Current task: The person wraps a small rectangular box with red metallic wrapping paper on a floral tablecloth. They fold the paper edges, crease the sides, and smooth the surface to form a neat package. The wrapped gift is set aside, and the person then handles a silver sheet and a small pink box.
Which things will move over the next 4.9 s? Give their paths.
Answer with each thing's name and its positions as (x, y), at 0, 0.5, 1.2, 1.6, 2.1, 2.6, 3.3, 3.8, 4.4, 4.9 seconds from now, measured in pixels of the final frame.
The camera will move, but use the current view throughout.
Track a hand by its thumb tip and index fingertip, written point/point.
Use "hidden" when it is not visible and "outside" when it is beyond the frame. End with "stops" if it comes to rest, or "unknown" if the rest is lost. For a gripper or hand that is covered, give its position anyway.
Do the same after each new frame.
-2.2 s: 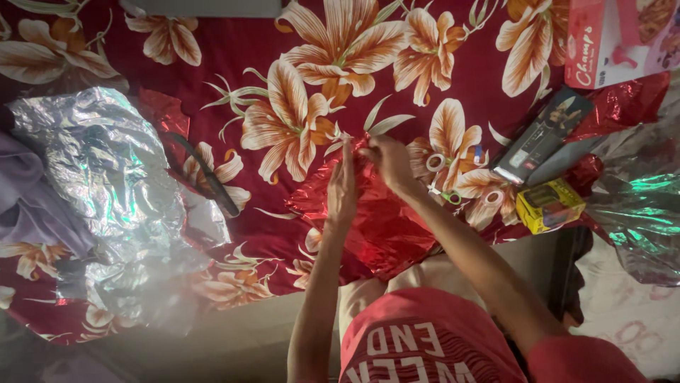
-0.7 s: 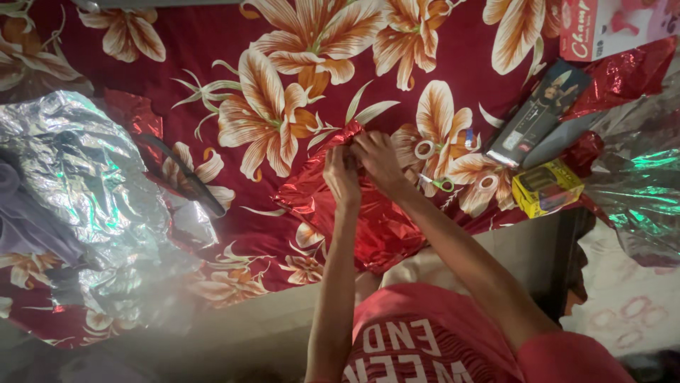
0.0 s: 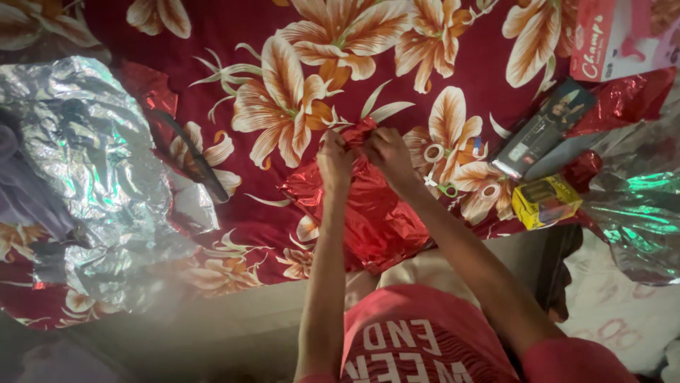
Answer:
red foil-wrapped box: (363, 204) (350, 218) (330, 228) (353, 236) (444, 218) (452, 302) (235, 281) outside outside outside
left hand: (350, 149)/(341, 145) (324, 161)/(321, 159) (318, 201)/(301, 198) (368, 203)/(353, 181) (419, 227)/(421, 205) (351, 261)/(333, 207) (263, 260)/(255, 232) (125, 133)/(116, 120) (97, 5)/outside (162, 127)/(118, 126)
right hand: (365, 152)/(368, 146) (364, 152)/(368, 147) (357, 158)/(349, 138) (383, 209)/(387, 178) (456, 169)/(466, 149) (491, 195)/(506, 147) (411, 154)/(389, 150) (295, 145)/(291, 105) (308, 137)/(280, 99) (311, 137)/(284, 101)

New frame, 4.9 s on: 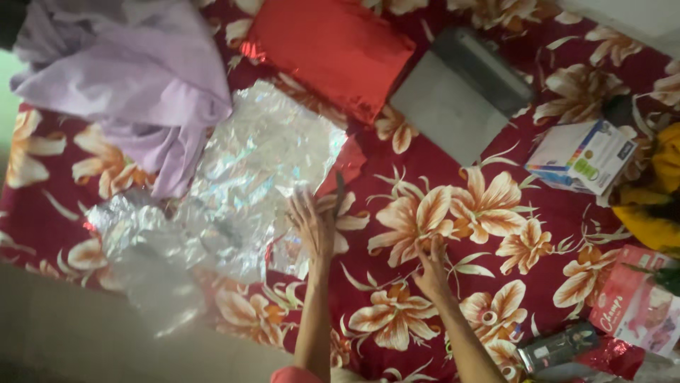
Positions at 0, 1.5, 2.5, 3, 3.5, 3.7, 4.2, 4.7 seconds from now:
large silver foil sheet: outside outside outside outside outside (529, 310) (457, 258) (441, 270)
left hand: (330, 208)/(305, 191) (428, 309)/(452, 271) outside outside outside/(414, 359) (377, 349)/(390, 341) (349, 286)/(363, 271) (426, 277)/(429, 252)
right hand: (411, 270)/(414, 238) outside outside outside outside outside (476, 349)/(478, 333) (460, 307)/(477, 291)

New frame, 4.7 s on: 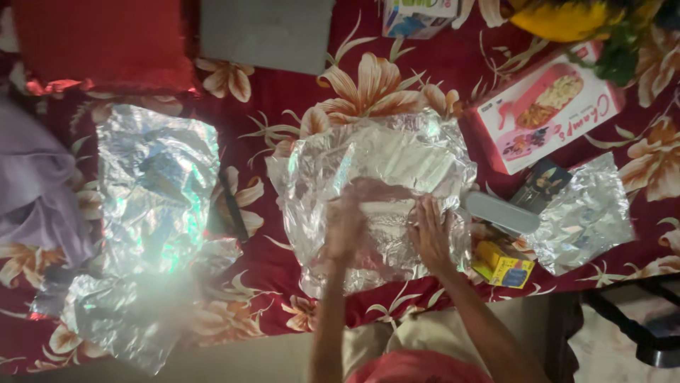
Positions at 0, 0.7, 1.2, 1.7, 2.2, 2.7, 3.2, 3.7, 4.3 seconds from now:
large silver foil sheet: (372, 200) (369, 194) (365, 203) (355, 184) stops
pink Champs box: (546, 109) (546, 109) (555, 107) (415, 207) (359, 218) (349, 224) (347, 246) (336, 305) (372, 288)
left hand: (359, 214)/(346, 191) (336, 190)/(317, 168) (378, 216)/(351, 187) (370, 253)/(332, 220) (315, 229)/(302, 200) (319, 249)/(309, 222) (325, 259)/(320, 233) (315, 265)/(314, 231) (322, 235)/(323, 208)
right hand: (410, 224)/(420, 201) (474, 210)/(495, 193) (543, 132)/(533, 127) (393, 247)/(398, 235) (436, 208)/(458, 191) (410, 223)/(433, 189) (410, 280)/(447, 238) (407, 369)/(444, 322) (399, 315)/(404, 306)

